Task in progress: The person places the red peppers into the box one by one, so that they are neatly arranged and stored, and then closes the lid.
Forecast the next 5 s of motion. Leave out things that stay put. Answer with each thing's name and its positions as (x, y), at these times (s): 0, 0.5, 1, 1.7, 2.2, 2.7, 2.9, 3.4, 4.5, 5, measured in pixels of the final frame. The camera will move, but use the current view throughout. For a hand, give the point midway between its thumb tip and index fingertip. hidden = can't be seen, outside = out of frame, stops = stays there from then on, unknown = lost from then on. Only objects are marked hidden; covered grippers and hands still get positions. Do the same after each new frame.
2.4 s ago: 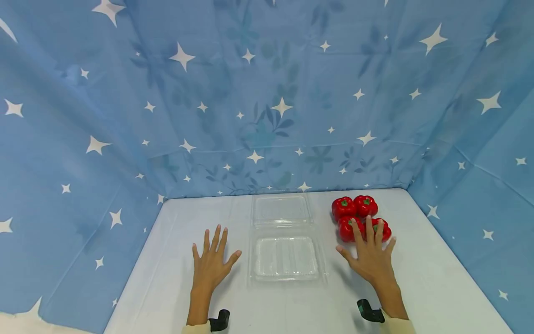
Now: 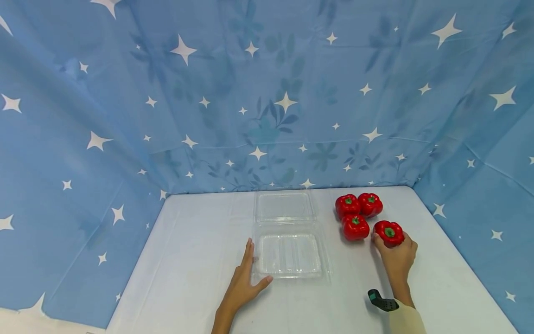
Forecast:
red bell pepper: (389, 234) (394, 236) (392, 231) (359, 220) (340, 216) (324, 218) (312, 222) (291, 233) (275, 240) (273, 241)
right hand: (397, 235) (404, 237) (400, 229) (370, 212) (354, 209) (333, 212) (318, 218) (294, 233) (277, 239) (280, 238)

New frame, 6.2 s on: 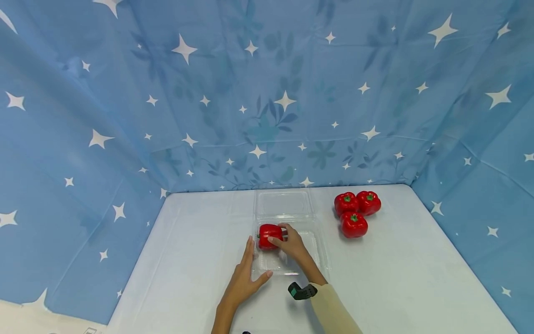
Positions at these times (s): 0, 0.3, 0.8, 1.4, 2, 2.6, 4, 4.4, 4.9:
right hand: (278, 233) (278, 234) (279, 233) (287, 230) (325, 210) (367, 214) (360, 227) (359, 225) (360, 222)

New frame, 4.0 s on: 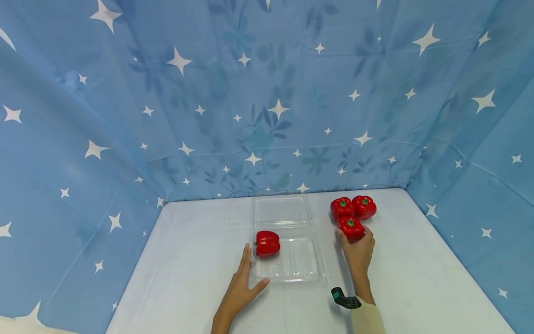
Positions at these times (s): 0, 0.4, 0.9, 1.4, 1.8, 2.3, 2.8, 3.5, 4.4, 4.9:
red bell pepper: (351, 229) (350, 229) (351, 227) (348, 225) (344, 226) (336, 224) (324, 224) (308, 230) (302, 236) (301, 238)
right hand: (356, 232) (355, 230) (356, 226) (354, 222) (354, 220) (345, 221) (332, 223) (314, 230) (305, 236) (304, 238)

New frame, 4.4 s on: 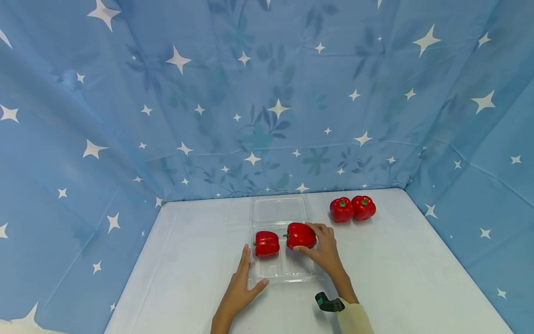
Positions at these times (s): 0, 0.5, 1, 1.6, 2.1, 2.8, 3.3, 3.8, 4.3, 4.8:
right hand: (304, 237) (303, 239) (304, 241) (304, 241) (303, 242) (304, 241) (304, 241) (304, 240) (305, 238) (326, 225)

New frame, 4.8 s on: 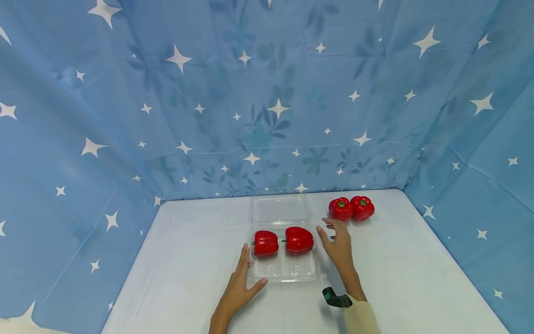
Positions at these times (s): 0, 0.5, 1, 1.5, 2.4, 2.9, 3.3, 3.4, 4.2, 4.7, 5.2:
red bell pepper: (362, 208) (362, 208) (362, 208) (362, 208) (369, 209) (372, 212) (372, 213) (371, 213) (369, 214) (362, 215) (352, 215)
right hand: (325, 225) (360, 221) (368, 212) (370, 211) (379, 211) (381, 214) (381, 215) (381, 215) (377, 210) (367, 210) (359, 210)

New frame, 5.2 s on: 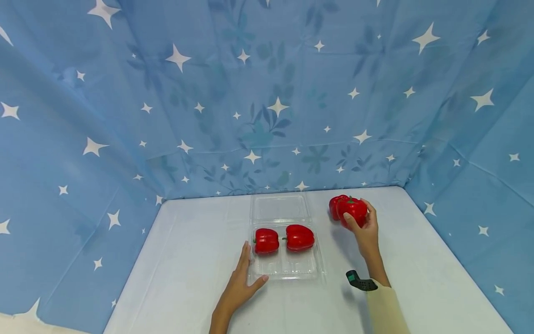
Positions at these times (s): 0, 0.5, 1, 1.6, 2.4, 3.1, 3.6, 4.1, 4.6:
red bell pepper: (352, 212) (332, 217) (320, 228) (300, 240) (277, 256) (271, 259) stops
right hand: (359, 208) (340, 217) (324, 227) (304, 239) (278, 257) (271, 258) stops

